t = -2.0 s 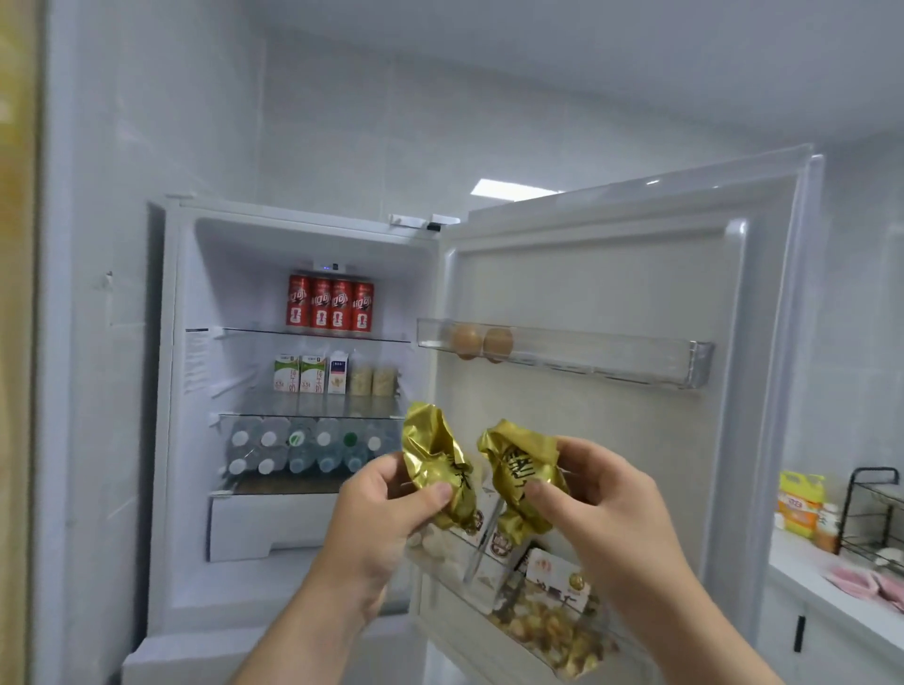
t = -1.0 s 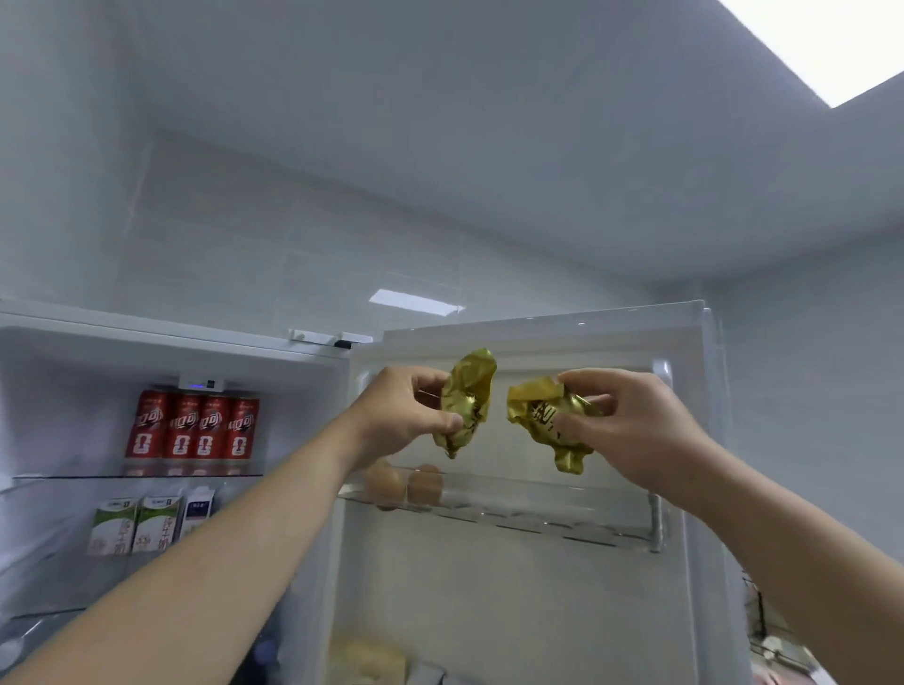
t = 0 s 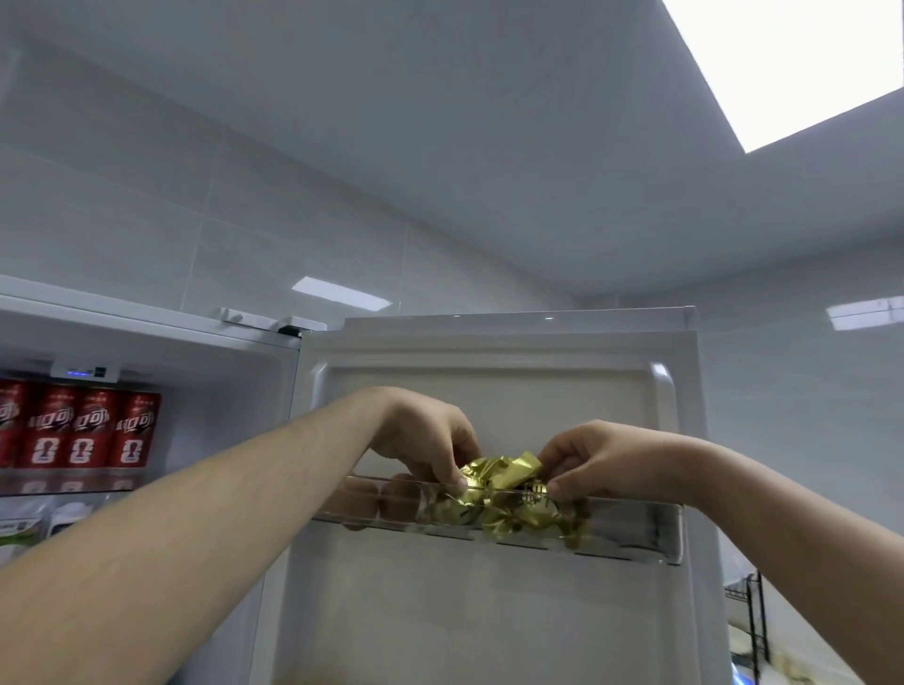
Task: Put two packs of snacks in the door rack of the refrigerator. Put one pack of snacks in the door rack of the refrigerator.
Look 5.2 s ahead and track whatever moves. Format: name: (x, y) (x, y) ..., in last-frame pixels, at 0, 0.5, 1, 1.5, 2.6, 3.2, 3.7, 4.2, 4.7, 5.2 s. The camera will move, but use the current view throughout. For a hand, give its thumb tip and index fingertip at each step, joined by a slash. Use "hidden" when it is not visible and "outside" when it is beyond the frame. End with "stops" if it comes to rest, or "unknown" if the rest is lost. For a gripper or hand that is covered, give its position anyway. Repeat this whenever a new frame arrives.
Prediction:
gold foil snack pack: (475, 487) (458, 494) (461, 497) (459, 503) (480, 502) (465, 505) (465, 505) (465, 505) hidden hidden
gold foil snack pack: (544, 508) (537, 504) (538, 504) (539, 506) (567, 500) (565, 505) (565, 505) (565, 505) hidden hidden
left hand: (460, 484)/(472, 483) (452, 466)/(468, 478) (456, 457)/(481, 468) (474, 489)/(472, 489) (474, 492)/(484, 486) (474, 473)/(493, 460) (575, 456)/(571, 418) outside unknown
right hand: (547, 495)/(534, 483) (545, 489)/(540, 489) (540, 488)/(534, 483) (544, 493)/(546, 496) (560, 506)/(555, 473) (565, 444)/(553, 441) (669, 457)/(640, 421) outside unknown

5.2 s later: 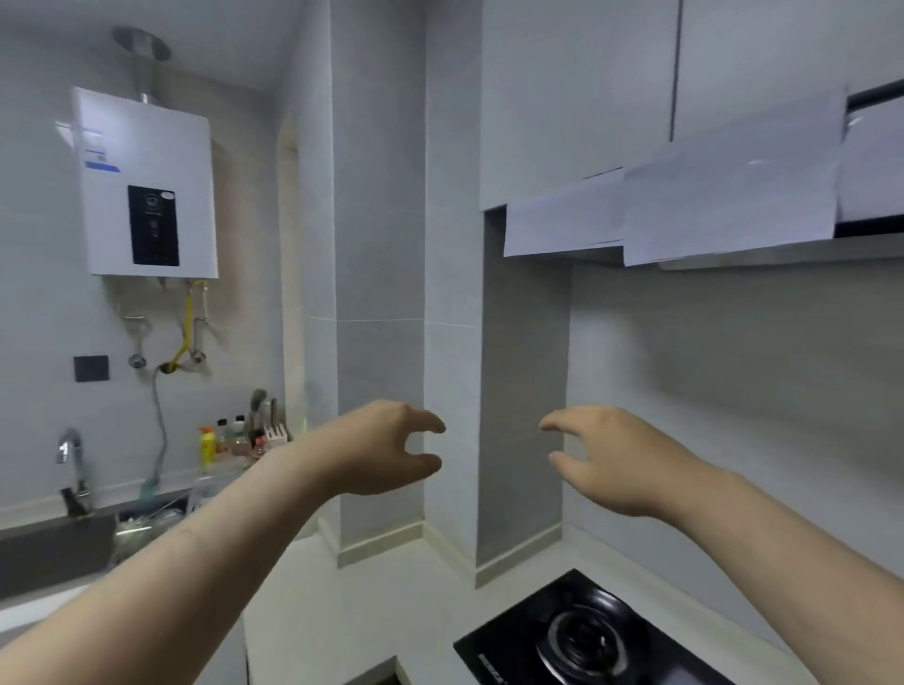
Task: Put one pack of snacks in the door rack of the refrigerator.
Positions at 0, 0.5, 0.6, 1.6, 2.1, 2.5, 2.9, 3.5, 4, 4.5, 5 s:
gold foil snack pack: hidden outside outside outside outside outside outside outside outside (722, 673) (454, 613)
left hand: (439, 454)/(447, 419) (583, 514)/(596, 464) (629, 536)/(644, 489) outside outside outside outside outside outside (698, 664)/(693, 634) (426, 629)/(425, 594)
right hand: (551, 448)/(536, 415) (717, 552)/(709, 491) (790, 590)/(782, 526) outside outside outside outside outside outside outside/(726, 632) (450, 629)/(449, 592)

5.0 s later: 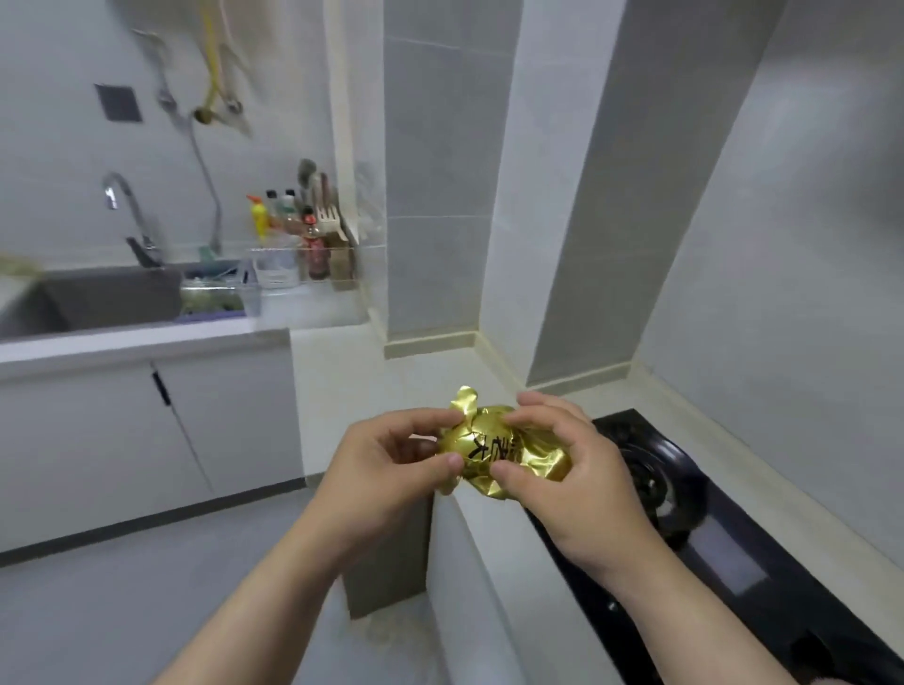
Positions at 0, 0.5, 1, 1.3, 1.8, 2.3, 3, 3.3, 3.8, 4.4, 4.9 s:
gold foil snack pack: (497, 446) (240, 523) hidden hidden hidden hidden hidden hidden hidden hidden hidden
left hand: (456, 464)/(461, 422) (171, 595)/(159, 533) unknown
right hand: (490, 472)/(496, 431) (225, 571)/(208, 519) unknown

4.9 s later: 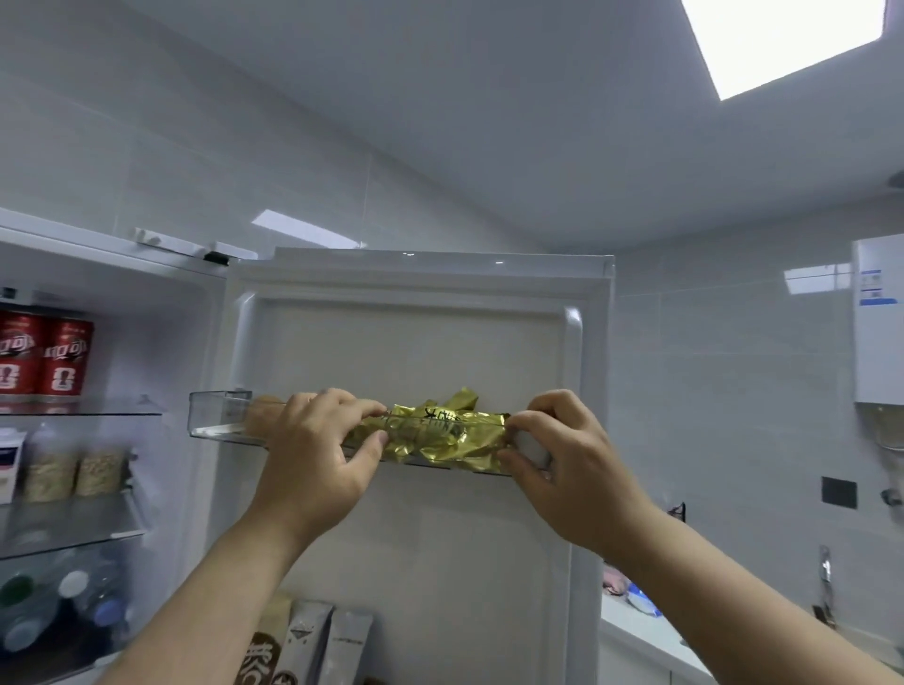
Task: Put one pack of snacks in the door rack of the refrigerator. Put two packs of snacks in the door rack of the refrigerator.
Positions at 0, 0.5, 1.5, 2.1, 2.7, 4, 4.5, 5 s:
left hand: (382, 431)/(381, 415) (545, 500)/(538, 486) unknown
right hand: (503, 454)/(511, 432) (660, 521)/(645, 481) unknown

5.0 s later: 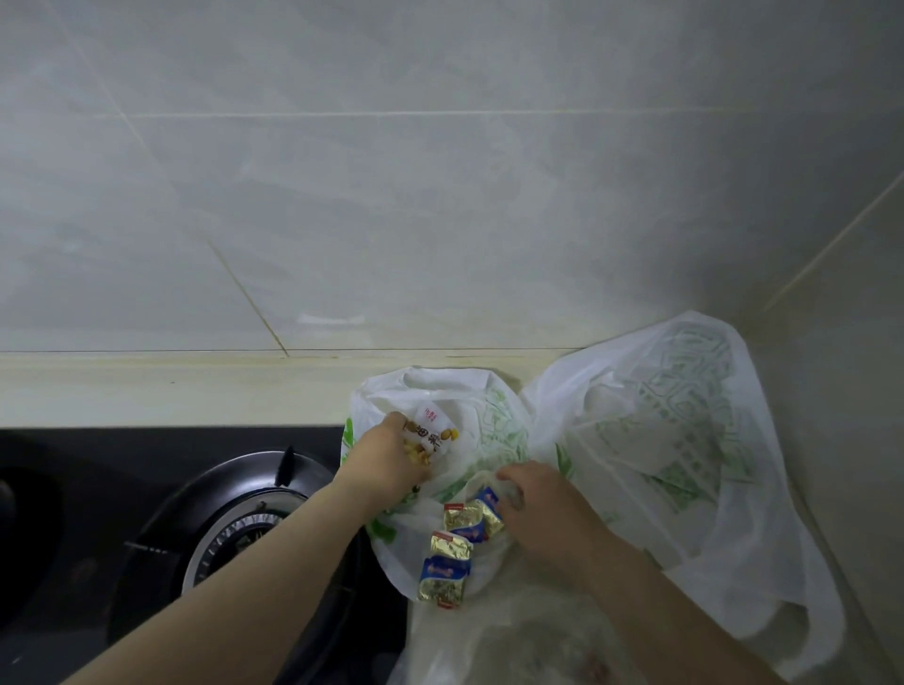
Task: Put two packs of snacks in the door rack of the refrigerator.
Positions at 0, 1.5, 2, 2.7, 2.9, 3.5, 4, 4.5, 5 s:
white and yellow chestnut snack pouch: (425, 438) (339, 511) (329, 516) (207, 583) (74, 674) hidden hidden hidden hidden
small blue and gold packet: (473, 516) (461, 514) (477, 504) (388, 545) (295, 618) outside hidden hidden hidden
left hand: (431, 465)/(413, 437) (342, 523)/(344, 510) (328, 530)/(333, 516) (191, 618)/(201, 595) outside unknown
right hand: (498, 492)/(494, 461) (453, 522)/(471, 513) (476, 506)/(462, 485) (389, 523)/(351, 515) (290, 594)/(253, 573) outside unknown

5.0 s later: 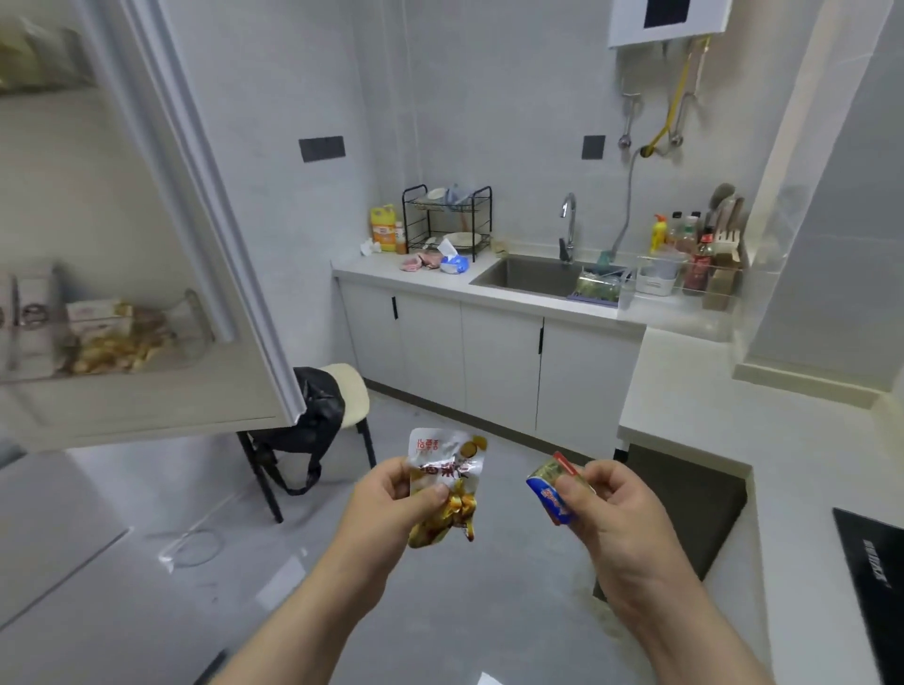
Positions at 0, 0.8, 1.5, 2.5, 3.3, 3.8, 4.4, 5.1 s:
white and yellow chestnut snack pouch: (444, 483) (134, 450) outside (81, 308) (70, 329) stops
small blue and gold packet: (555, 487) (299, 426) (129, 342) (145, 283) (126, 278) (116, 269) (147, 296) (166, 350)
left hand: (446, 492)/(443, 471) (145, 456)/(141, 440) outside (68, 313)/(92, 302) (88, 268)/(102, 252) (107, 268)/(107, 258) (135, 290)/(139, 284) (154, 343)/(171, 340)
right hand: (553, 481)/(564, 482) (303, 422)/(304, 414) (121, 332)/(131, 329) (142, 279)/(145, 273) (126, 272)/(124, 270) (121, 261)/(117, 256) (176, 282)/(156, 278) (166, 293)/(153, 295)

